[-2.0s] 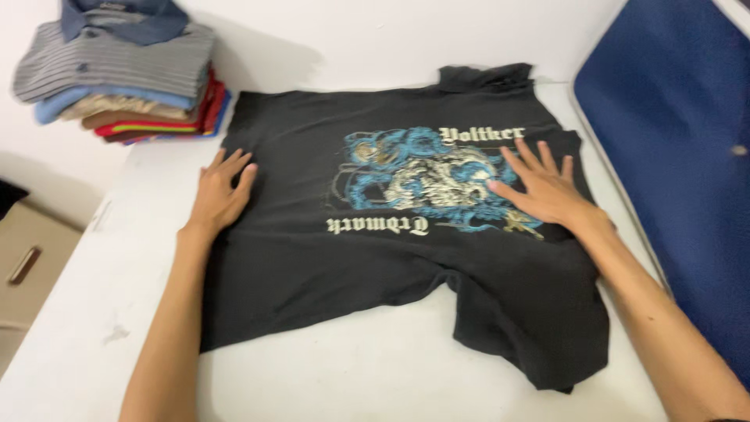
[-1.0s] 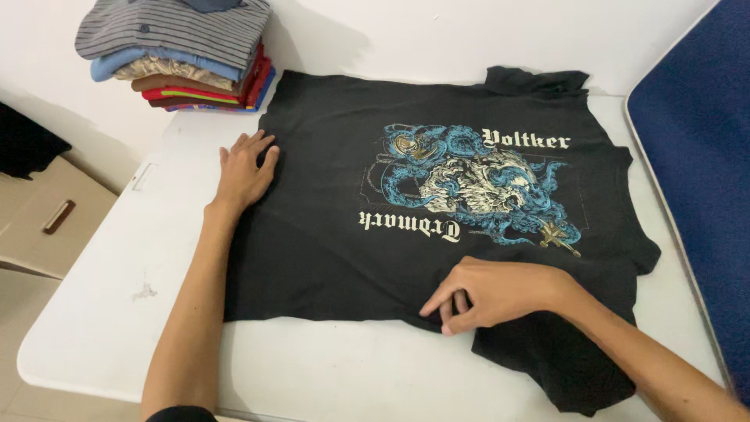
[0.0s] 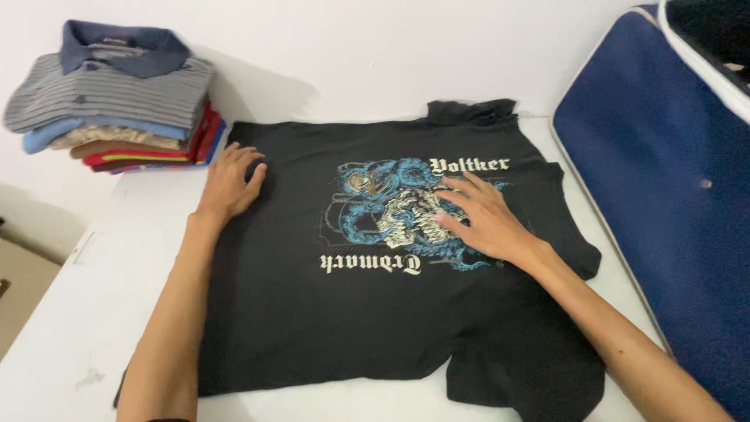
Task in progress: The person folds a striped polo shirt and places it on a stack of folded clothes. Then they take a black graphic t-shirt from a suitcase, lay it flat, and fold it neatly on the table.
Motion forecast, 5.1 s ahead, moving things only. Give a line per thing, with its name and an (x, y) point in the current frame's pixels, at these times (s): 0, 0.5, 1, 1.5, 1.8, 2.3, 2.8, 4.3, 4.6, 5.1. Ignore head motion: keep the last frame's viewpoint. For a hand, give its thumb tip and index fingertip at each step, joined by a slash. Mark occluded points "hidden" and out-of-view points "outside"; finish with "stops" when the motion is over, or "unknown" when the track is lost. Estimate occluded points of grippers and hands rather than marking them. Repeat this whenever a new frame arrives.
black graphic t-shirt: (393, 252) (393, 252) (385, 243) (416, 249) (407, 253) (400, 252) stops
left hand: (263, 167)/(260, 156) (274, 143)/(263, 126) (579, 290)/(572, 284) (586, 352)/(580, 337) (602, 365)/(593, 354) (415, 171)/(410, 153) (353, 164)/(337, 143) (365, 165)/(351, 139) (372, 163)/(364, 139) (302, 149)/(288, 132)
right hand: (438, 225)/(437, 196) (482, 205)/(487, 176) (541, 202)/(538, 183) (548, 190)/(550, 182) (552, 186)/(547, 180) (489, 202)/(492, 178) (504, 199)/(520, 172) (460, 162)/(475, 142) (424, 170)/(427, 148) (469, 149)/(481, 134)

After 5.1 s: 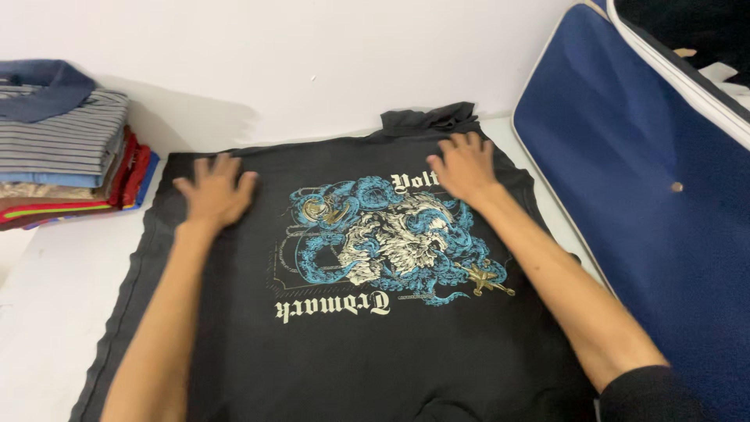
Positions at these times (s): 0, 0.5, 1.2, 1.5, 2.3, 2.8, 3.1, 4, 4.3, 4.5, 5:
left hand: (251, 178)/(235, 161) (266, 180)/(253, 162) (311, 193)/(302, 166) (277, 195)/(264, 167) (232, 194)/(212, 175) (283, 172)/(282, 157) (318, 162)/(320, 147) (306, 162)/(294, 151) (249, 171)/(245, 156) (215, 176)/(208, 160) (194, 179)/(181, 164)
right hand: (430, 162)/(441, 144) (433, 169)/(434, 149) (376, 190)/(378, 164) (417, 182)/(418, 157) (476, 172)/(495, 146) (457, 138)/(458, 130) (430, 146)/(427, 117) (419, 146)/(427, 132) (427, 144)/(427, 130) (430, 145)/(429, 131) (439, 136)/(437, 127)

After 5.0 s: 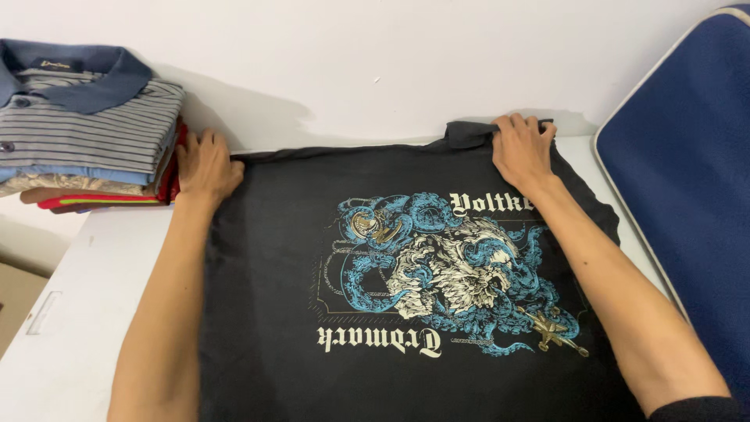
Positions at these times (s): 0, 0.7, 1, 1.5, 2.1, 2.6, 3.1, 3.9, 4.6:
black graphic t-shirt: (402, 305) (399, 335) (405, 346) (402, 378) (408, 354) (408, 358) (405, 362) (406, 359) (402, 371)
left hand: (232, 165)/(219, 148) (190, 163)/(201, 161) (177, 185)/(192, 182) (191, 206)/(184, 192) (180, 207)/(166, 198) (178, 203)/(171, 194) (172, 202)/(163, 194) (172, 211)/(164, 201) (199, 232)/(175, 241)
right hand: (499, 138)/(497, 127) (532, 128)/(527, 122) (554, 182)/(545, 172) (576, 215)/(565, 202) (581, 212)/(599, 206) (603, 193)/(609, 187) (597, 213)/(585, 184) (605, 210)/(588, 190) (587, 214)/(583, 185)

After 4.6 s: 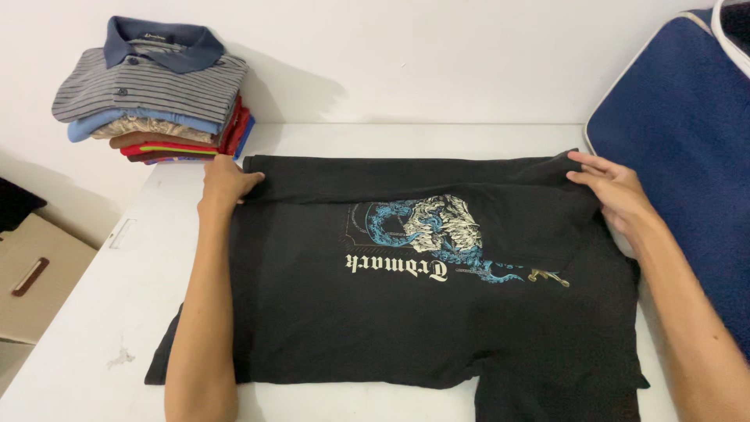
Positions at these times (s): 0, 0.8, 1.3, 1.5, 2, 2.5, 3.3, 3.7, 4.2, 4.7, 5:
left hand: (261, 179)/(242, 185) (256, 174)/(244, 175) (257, 164)/(238, 157) (260, 168)/(242, 157) (254, 169)/(250, 156) (255, 152)/(249, 147) (267, 173)/(267, 158) (249, 179)/(262, 153) (242, 182)/(262, 161) (251, 174)/(261, 159) (246, 176)/(262, 157)
right hand: (570, 178)/(569, 157) (570, 180)/(569, 162) (567, 184)/(572, 159) (556, 197)/(569, 156) (565, 194)/(568, 167) (574, 173)/(570, 160) (563, 183)/(575, 153) (572, 191)/(576, 165) (560, 199)/(569, 169) (561, 195)/(580, 161) (571, 193)/(578, 168)

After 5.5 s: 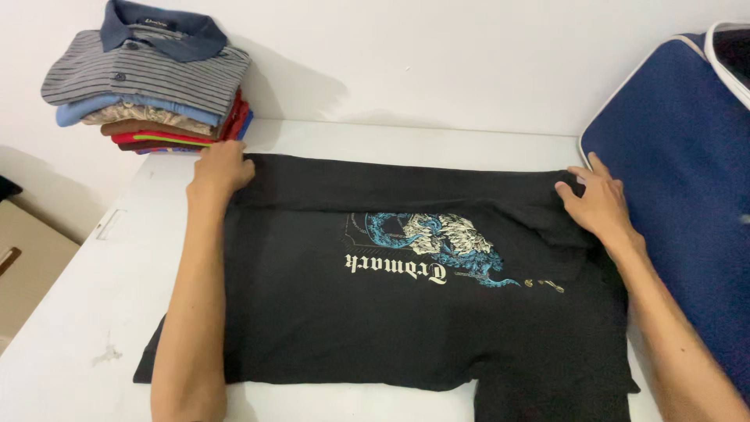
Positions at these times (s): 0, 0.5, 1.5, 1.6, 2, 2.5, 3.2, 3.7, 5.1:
left hand: (246, 162)/(243, 149) (385, 194)/(377, 164) (343, 182)/(333, 153) (343, 181)/(334, 153) (345, 180)/(336, 151) (348, 178)/(340, 154) (522, 253)/(524, 241) (513, 191)/(498, 199) (499, 201)/(490, 194)
right hand: (561, 188)/(571, 170) (411, 193)/(410, 171) (392, 188)/(407, 165) (404, 185)/(420, 163) (491, 179)/(505, 163) (535, 190)/(557, 167) (528, 182)/(545, 163) (542, 250)/(552, 220) (574, 186)/(587, 171)

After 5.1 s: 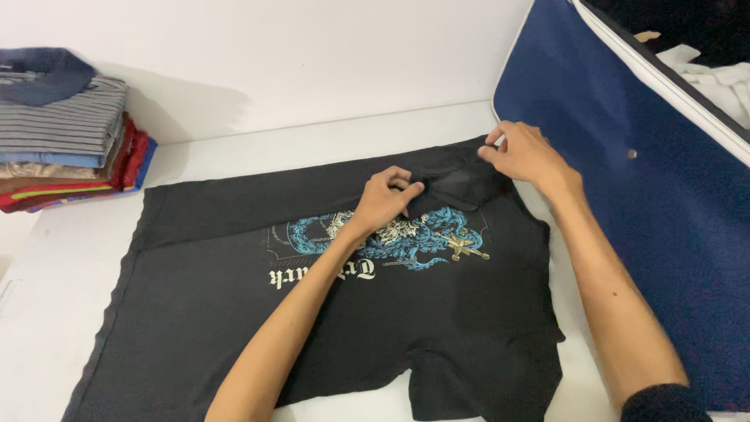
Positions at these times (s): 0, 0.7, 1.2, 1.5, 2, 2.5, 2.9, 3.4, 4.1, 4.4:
left hand: (417, 188)/(410, 182) (435, 210)/(425, 202) (405, 207)/(400, 213) (415, 226)/(392, 230) (418, 222)/(404, 201) (419, 228)/(415, 207) (404, 234)/(415, 201) (404, 249)/(397, 234) (425, 266)/(405, 229) (415, 258)/(402, 229)
right hand: (482, 159)/(492, 141) (485, 197)/(490, 192) (505, 185)/(514, 192) (488, 188)/(500, 192) (498, 208)/(482, 190) (477, 234)/(488, 220) (494, 227)/(487, 221) (483, 209)/(507, 220) (481, 259)/(491, 189) (493, 256)/(485, 188)

